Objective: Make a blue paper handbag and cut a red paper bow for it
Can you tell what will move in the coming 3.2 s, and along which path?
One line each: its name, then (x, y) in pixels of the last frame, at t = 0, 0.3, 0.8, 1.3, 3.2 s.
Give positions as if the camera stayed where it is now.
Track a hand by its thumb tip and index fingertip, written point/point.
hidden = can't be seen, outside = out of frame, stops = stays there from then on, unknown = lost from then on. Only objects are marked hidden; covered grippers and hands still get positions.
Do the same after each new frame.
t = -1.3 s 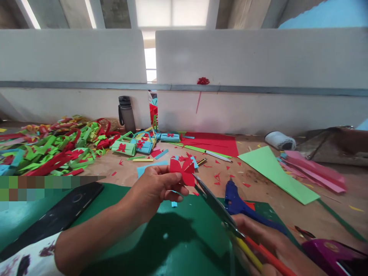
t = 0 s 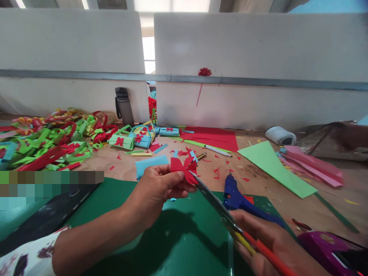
left hand: (189, 173)/(193, 178) (189, 172)/(192, 178) (189, 172)/(191, 178) (190, 172)/(192, 178) (184, 176)/(182, 180)

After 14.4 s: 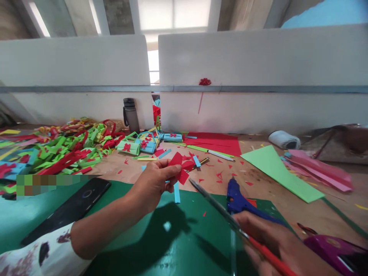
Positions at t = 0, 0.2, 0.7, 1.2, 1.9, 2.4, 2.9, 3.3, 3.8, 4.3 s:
red paper bow cutout: (180, 168) (190, 180) (208, 206) (212, 231) (199, 189) (186, 168) (192, 178) stops
scissors with red and yellow handles: (239, 229) (249, 200) (238, 202) (234, 203) (248, 204) (247, 217) (246, 228) stops
left hand: (185, 166)/(178, 172) (196, 183)/(187, 180) (214, 213)/(211, 206) (216, 225)/(204, 225) (201, 191)/(192, 192) (185, 169)/(184, 168) (191, 178)/(191, 177) (194, 178)/(193, 180) (195, 177)/(194, 182) (194, 180)/(194, 183)
right hand: (240, 273)/(229, 241) (229, 214)/(232, 204) (223, 214)/(227, 203) (224, 225)/(217, 199) (241, 206)/(227, 200) unknown

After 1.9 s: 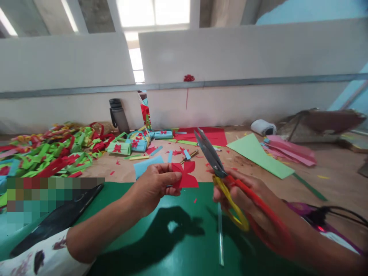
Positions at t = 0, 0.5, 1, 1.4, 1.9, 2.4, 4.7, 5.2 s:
red paper bow cutout: (185, 175) (173, 159) (179, 167) stops
scissors with red and yellow handles: (224, 180) (226, 192) (227, 203) (227, 203) (227, 203) (227, 204) (229, 207) (231, 208)
left hand: (186, 176)/(179, 178) (171, 160)/(171, 159) (178, 167)/(178, 166) (180, 167)/(180, 168) stops

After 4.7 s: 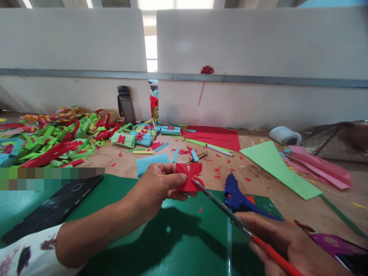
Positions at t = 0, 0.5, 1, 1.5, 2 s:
red paper bow cutout: (190, 177) (189, 177) (190, 177) (189, 177) (184, 192)
left hand: (195, 175)/(190, 178) (195, 176)/(191, 179) (194, 176)/(191, 179) (195, 176)/(190, 181) (189, 187)/(184, 188)
right hand: (246, 263)/(224, 229) (251, 260)/(224, 224) (249, 257)/(227, 227) (254, 272)/(225, 232) unknown

